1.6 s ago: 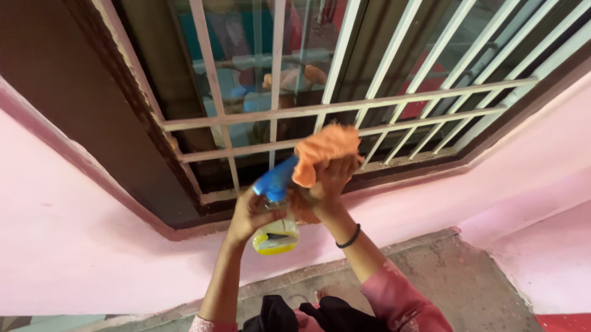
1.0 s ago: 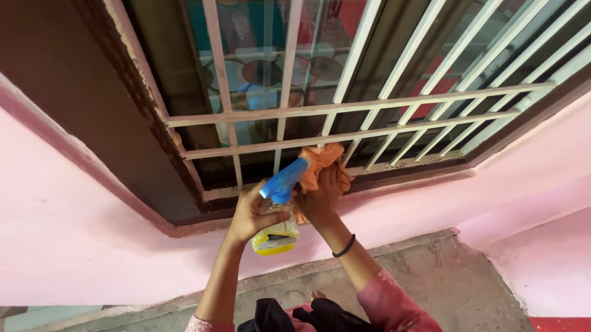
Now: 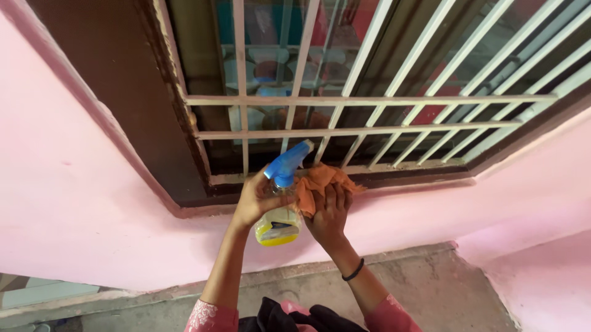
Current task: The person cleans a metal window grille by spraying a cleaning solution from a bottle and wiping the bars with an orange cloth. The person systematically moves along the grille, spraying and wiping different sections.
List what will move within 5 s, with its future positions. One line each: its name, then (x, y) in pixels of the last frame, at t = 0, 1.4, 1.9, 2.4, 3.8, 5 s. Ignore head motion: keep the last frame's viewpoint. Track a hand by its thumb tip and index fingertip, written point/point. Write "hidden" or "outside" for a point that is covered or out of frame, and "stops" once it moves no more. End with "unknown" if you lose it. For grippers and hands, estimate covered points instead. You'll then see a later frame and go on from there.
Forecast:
spray bottle with blue nozzle: (280, 197) (289, 203) (266, 198) (263, 199) (251, 212) (247, 202)
orange cloth: (323, 185) (318, 194) (312, 189) (320, 153) (310, 177) (300, 188)
left hand: (293, 200)/(289, 168) (302, 204)/(297, 174) (280, 205)/(280, 175) (273, 206)/(272, 172) (264, 218)/(261, 182) (257, 217)/(252, 184)
right hand: (300, 204)/(315, 187) (310, 187)/(322, 181) (315, 187)/(319, 171) (289, 156)/(305, 139) (286, 197)/(302, 177) (287, 187)/(307, 171)

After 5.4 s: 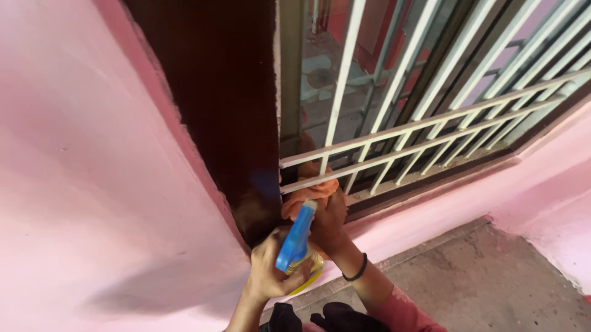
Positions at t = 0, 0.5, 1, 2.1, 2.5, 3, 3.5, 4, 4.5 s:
spray bottle with blue nozzle: (296, 255) (296, 252) (295, 254) (283, 267) (286, 268) (290, 267) (308, 254) (331, 233) (343, 227)
orange cloth: (311, 192) (315, 198) (320, 205) (316, 217) (319, 217) (323, 216) (336, 207) (341, 192) (344, 198)
left hand: (308, 263)/(297, 233) (306, 259)/(293, 230) (306, 257)/(294, 226) (290, 272)/(286, 244) (293, 275)/(290, 245) (295, 274)/(294, 242) (319, 260)/(311, 232) (340, 240)/(331, 212) (354, 233)/(343, 213)
right hand: (301, 196)/(309, 183) (301, 215)/(309, 193) (303, 229)/(305, 207) (302, 230)/(315, 210) (297, 238)/(310, 210) (306, 231)/(311, 227) (315, 233)/(323, 225) (333, 225)/(332, 218) (346, 217)/(352, 215)

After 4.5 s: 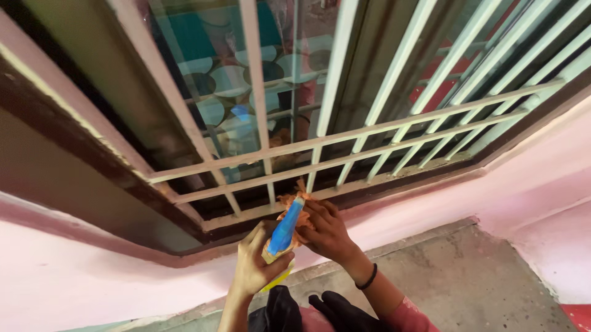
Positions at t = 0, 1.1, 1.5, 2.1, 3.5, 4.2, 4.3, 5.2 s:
orange cloth: (295, 208) (319, 212) (306, 203) (313, 203) (329, 203) (349, 195) (331, 197) (354, 202)
left hand: (292, 255)/(283, 231) (289, 256)/(276, 228) (292, 251)/(282, 222) (297, 246)/(283, 218) (301, 234)/(276, 213) (298, 237)/(276, 215) (298, 236)/(275, 213) (299, 232)/(277, 214)
right hand: (295, 230)/(301, 229) (314, 223)/(322, 209) (290, 214)/(295, 197) (296, 219)/(303, 197) (317, 218)/(316, 199) (337, 209)/(349, 187) (327, 200)/(336, 178) (358, 211)/(354, 200)

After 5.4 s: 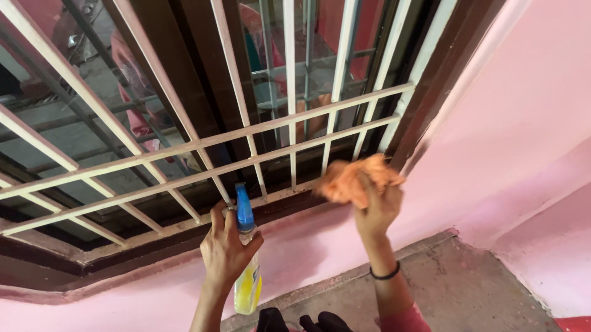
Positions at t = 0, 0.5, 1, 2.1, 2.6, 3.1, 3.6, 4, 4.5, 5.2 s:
spray bottle with blue nozzle: (247, 247) (247, 247) (248, 251) (297, 236) (319, 219) (320, 215) (321, 205) (322, 200) (321, 203) (320, 213)
orange cloth: (358, 180) (358, 170) (362, 179) (370, 159) (365, 179) (381, 183) (361, 136) (360, 152) (363, 181) (360, 163)
left hand: (257, 234)/(234, 219) (258, 236)/(235, 220) (258, 239)/(235, 219) (301, 248)/(285, 232) (330, 222)/(317, 192) (332, 224)/(326, 182) (332, 213)/(321, 189) (332, 210)/(321, 184) (332, 213)/(321, 185) (334, 219)/(324, 184)
right hand: (354, 182)/(361, 171) (346, 187)/(364, 166) (355, 190)/(365, 175) (360, 172)/(369, 158) (362, 201)/(366, 178) (372, 196)/(384, 177) (336, 155)/(351, 134) (336, 162)/(346, 149) (349, 201)/(352, 186) (337, 177)/(343, 166)

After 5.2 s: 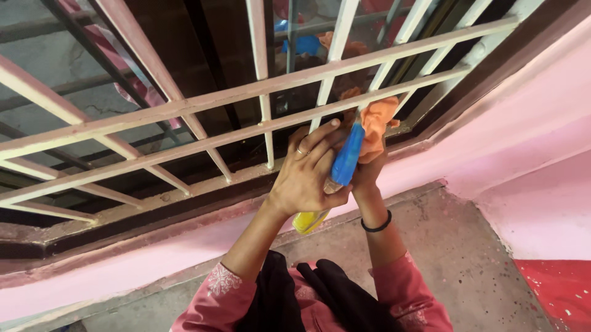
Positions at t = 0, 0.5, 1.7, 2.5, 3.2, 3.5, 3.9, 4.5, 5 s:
spray bottle with blue nozzle: (332, 183) (332, 182) (321, 183) (322, 184) (303, 189) (295, 192) (292, 193) (287, 202) (287, 201)
orange cloth: (376, 124) (367, 133) (360, 141) (353, 122) (342, 130) (343, 132) (345, 131) (330, 113) (336, 115)
left hand: (348, 190)/(341, 149) (348, 188)/(340, 148) (332, 192)/(324, 154) (333, 181)/(325, 152) (310, 185)/(296, 159) (304, 185)/(292, 163) (301, 184)/(289, 168) (295, 189)/(288, 155) (297, 189)/(288, 164)
right hand: (349, 139)/(355, 126) (341, 150)/(355, 126) (351, 161)/(358, 137) (323, 134)/(335, 114) (324, 135)/(339, 113) (327, 135)/(341, 112) (335, 133)/(338, 118) (299, 133)/(322, 100) (316, 117)/(325, 103)

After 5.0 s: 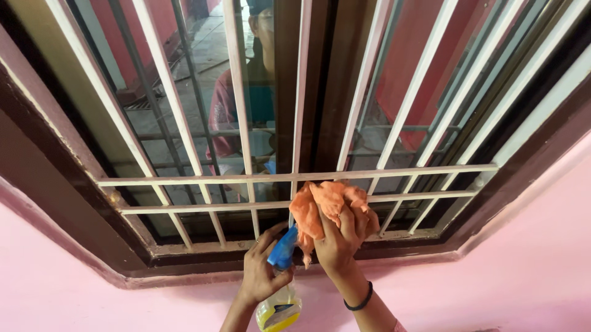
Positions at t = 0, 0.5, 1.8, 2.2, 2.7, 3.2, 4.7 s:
spray bottle with blue nozzle: (279, 279) (280, 280) (272, 271) (273, 261) (258, 265) (232, 281) (231, 291)
orange cloth: (330, 208) (309, 206) (356, 217) (340, 214) (316, 205) (281, 223) (290, 233)
left hand: (291, 270)/(289, 244) (289, 266)/(286, 238) (286, 270)/(275, 246) (285, 256)/(269, 244) (271, 258)/(252, 256) (245, 276)/(233, 266) (243, 297)/(237, 283)
right hand: (313, 207)/(321, 197) (301, 219)/(304, 207) (342, 239)/(348, 216) (327, 240)/(328, 218) (294, 228)/(292, 208) (250, 247)/(243, 231) (264, 243)/(271, 222)

